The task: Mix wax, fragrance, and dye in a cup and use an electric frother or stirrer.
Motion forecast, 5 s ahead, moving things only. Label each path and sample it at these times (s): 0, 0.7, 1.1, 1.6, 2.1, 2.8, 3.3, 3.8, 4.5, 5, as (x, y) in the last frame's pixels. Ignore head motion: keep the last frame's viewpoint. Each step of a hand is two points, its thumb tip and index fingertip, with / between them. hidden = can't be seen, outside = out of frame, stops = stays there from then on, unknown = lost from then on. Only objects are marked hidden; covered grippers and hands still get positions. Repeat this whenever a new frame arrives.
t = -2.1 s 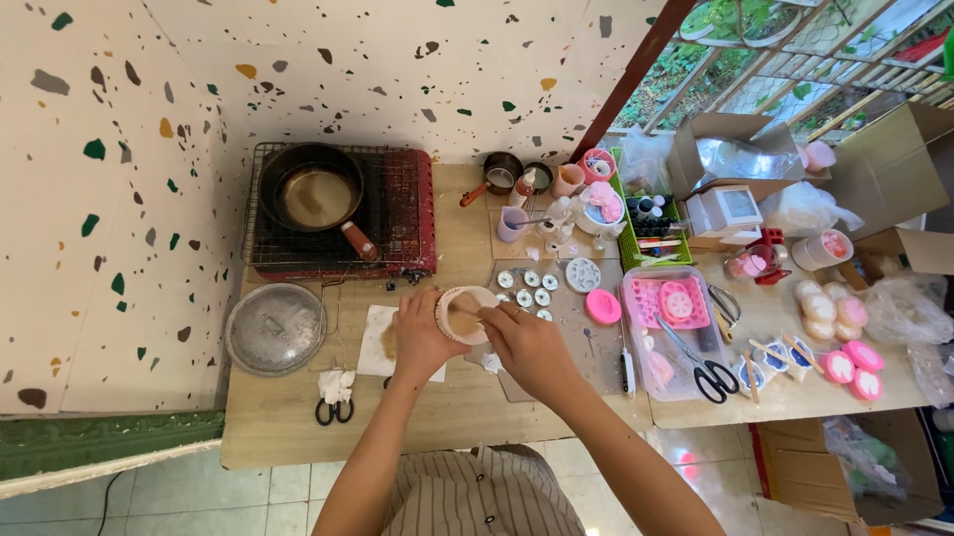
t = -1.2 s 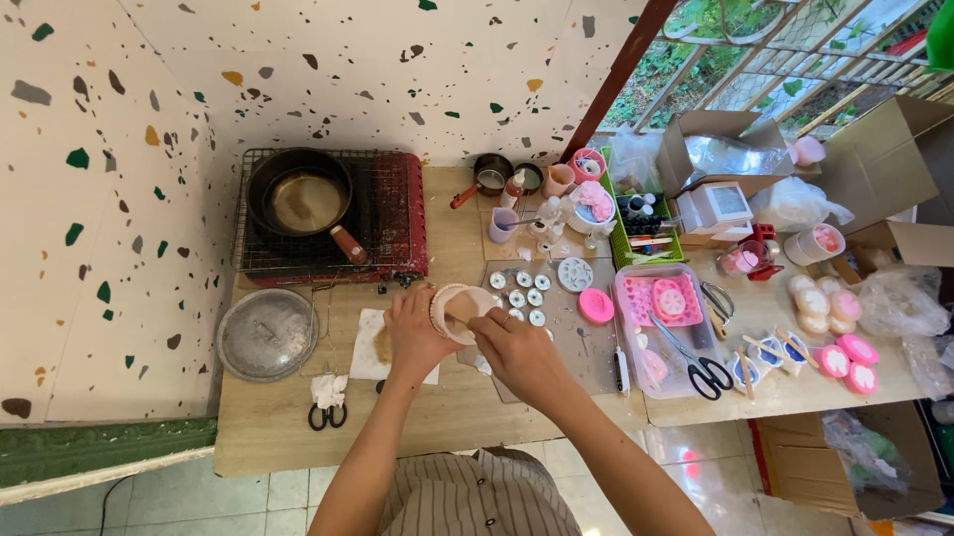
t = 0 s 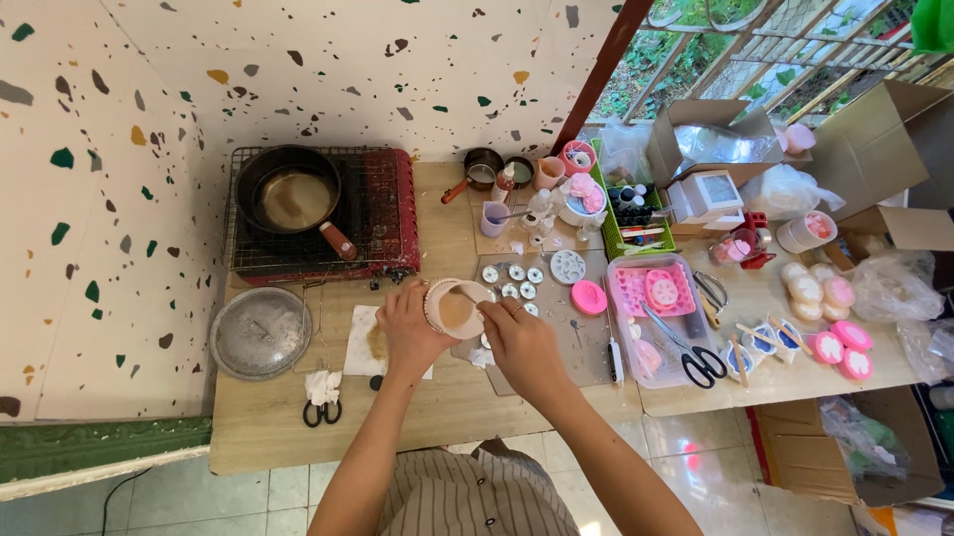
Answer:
translucent plastic measuring cup: (456, 308) (457, 308) (457, 311) (462, 319) (454, 320) (509, 325) (537, 333) (566, 325) (605, 294) (591, 265)
long metal spoon: (471, 299) (475, 310) (494, 329) (511, 349) (567, 322) (551, 343) stops
black electric frother: hidden hidden hidden hidden hidden hidden (666, 306) (688, 308) (763, 292) (756, 271)
left hand: (464, 341)/(431, 287) (463, 338)/(429, 288) (462, 343)/(432, 295) (468, 347)/(437, 298) (469, 351)/(436, 305) (537, 339)/(488, 318) (565, 351)/(521, 322) (590, 345)/(551, 306) (606, 308)/(573, 273) (602, 288)/(559, 252)
right hand: (483, 323)/(480, 312) (500, 343)/(494, 329) (533, 385)/(522, 367) (569, 380)/(554, 369) (581, 354)/(580, 339) (665, 304)/(666, 299) (655, 315)/(659, 310) (676, 301)/(679, 303) (766, 307)/(754, 277) (770, 294)/(762, 252)

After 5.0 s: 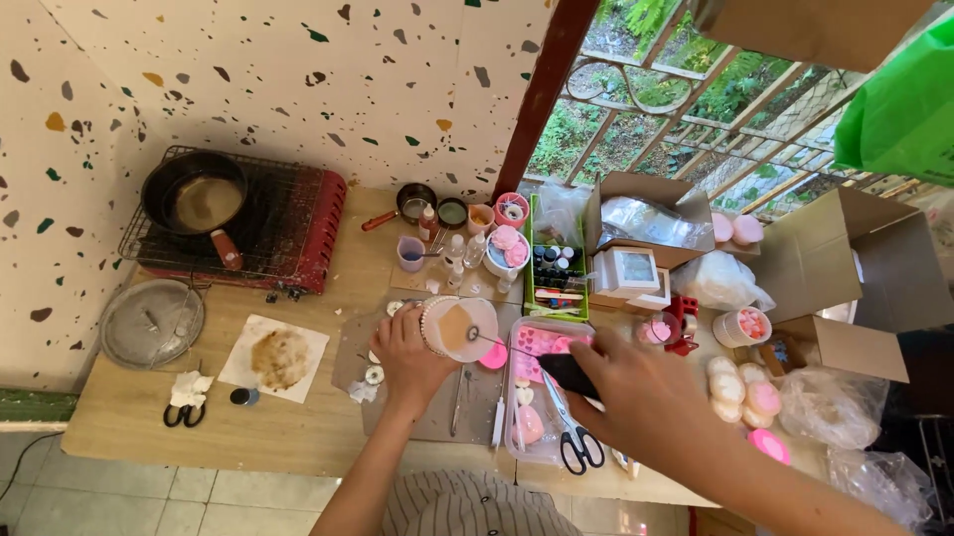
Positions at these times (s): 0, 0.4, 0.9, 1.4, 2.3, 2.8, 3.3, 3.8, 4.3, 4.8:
translucent plastic measuring cup: (458, 328) (453, 328) (442, 316) (442, 317) (477, 320) (479, 323) (480, 324) stops
black electric frother: (566, 371) (486, 338) (478, 329) (489, 339) (537, 403) (543, 403) (547, 398) (546, 399) (542, 401) (539, 404)
left hand: (468, 353)/(423, 309) (467, 357)/(425, 309) (466, 342)/(413, 297) (465, 338)/(412, 298) (477, 331)/(441, 291) (476, 330)/(444, 292) (476, 331)/(445, 293) stops
right hand: (573, 398)/(577, 351) (503, 353)/(498, 326) (497, 342)/(492, 325) (500, 367)/(502, 330) (529, 415)/(560, 387) (532, 418)/(564, 391) (538, 412)/(570, 385) (536, 413)/(568, 385) (532, 414)/(564, 386) (526, 418)/(557, 389)

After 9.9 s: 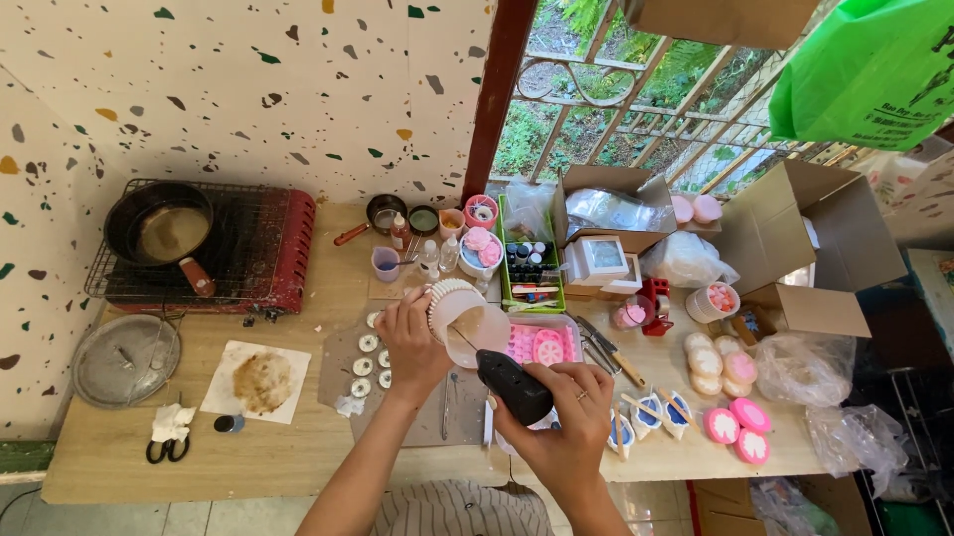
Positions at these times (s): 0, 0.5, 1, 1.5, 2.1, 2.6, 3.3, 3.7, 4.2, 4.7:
black electric frother: (513, 386) (524, 383) (526, 380) (527, 376) (526, 369) (526, 373) (520, 380) (510, 380) (503, 380) (518, 373)
right hand: (503, 398)/(530, 368) (515, 394)/(542, 365) (517, 391)/(544, 363) (518, 388)/(546, 360) (518, 383)/(545, 354) (519, 385)/(546, 355) (513, 392)/(538, 363) (501, 392)/(528, 362) (492, 393)/(518, 362) (509, 383)/(535, 356)

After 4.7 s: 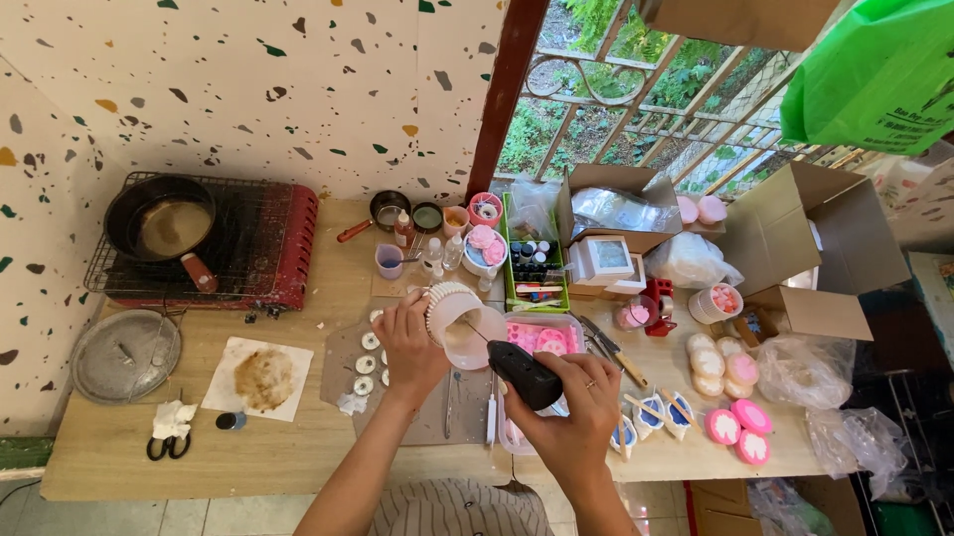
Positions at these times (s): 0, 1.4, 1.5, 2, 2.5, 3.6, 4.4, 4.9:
translucent plastic measuring cup: (465, 325) (459, 324) (458, 323) (457, 324) (461, 326) (458, 324) (484, 324) (520, 329)
black electric frother: (523, 375) (501, 379) (497, 379) (500, 378) (513, 371) (510, 380) (533, 393) (586, 399)
left hand: (458, 329)/(427, 298) (453, 329)/(418, 297) (451, 329)/(418, 298) (454, 331)/(417, 298) (455, 332)/(423, 299) (453, 329)/(419, 297) (478, 330)/(454, 294) (508, 333)/(493, 294)
right hand: (513, 385)/(540, 358) (493, 392)/(518, 362) (489, 391)/(514, 362) (491, 390)/(517, 362) (503, 383)/(532, 355) (499, 390)/(527, 362) (518, 402)/(553, 377) (570, 406)/(608, 387)

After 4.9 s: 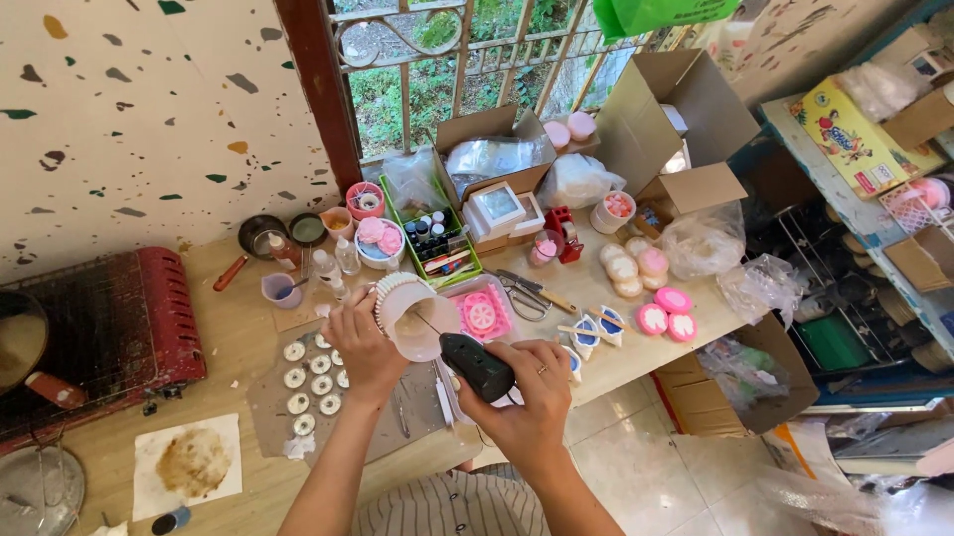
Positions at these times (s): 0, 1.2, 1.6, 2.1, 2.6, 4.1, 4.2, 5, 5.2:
translucent plastic measuring cup: (416, 316) (446, 315) stops
black electric frother: (475, 366) (506, 367) (501, 373) (503, 371) (499, 374) (495, 375) (495, 375) (508, 360) (508, 360)
left hand: (407, 323)/(373, 293) (443, 321)/(406, 290) (446, 318)/(406, 287) (444, 321)/(403, 288) (442, 316)/(403, 286) (429, 310)/(401, 282) (434, 310)/(401, 282) (443, 313)/(405, 282) (444, 314)/(403, 282)
right hand: (465, 378)/(489, 347) (495, 380)/(524, 350) (490, 387)/(517, 356) (491, 385)/(520, 355) (490, 385)/(517, 356) (484, 388)/(514, 357) (483, 389)/(512, 358) (496, 373)/(527, 345) (495, 374)/(527, 345)

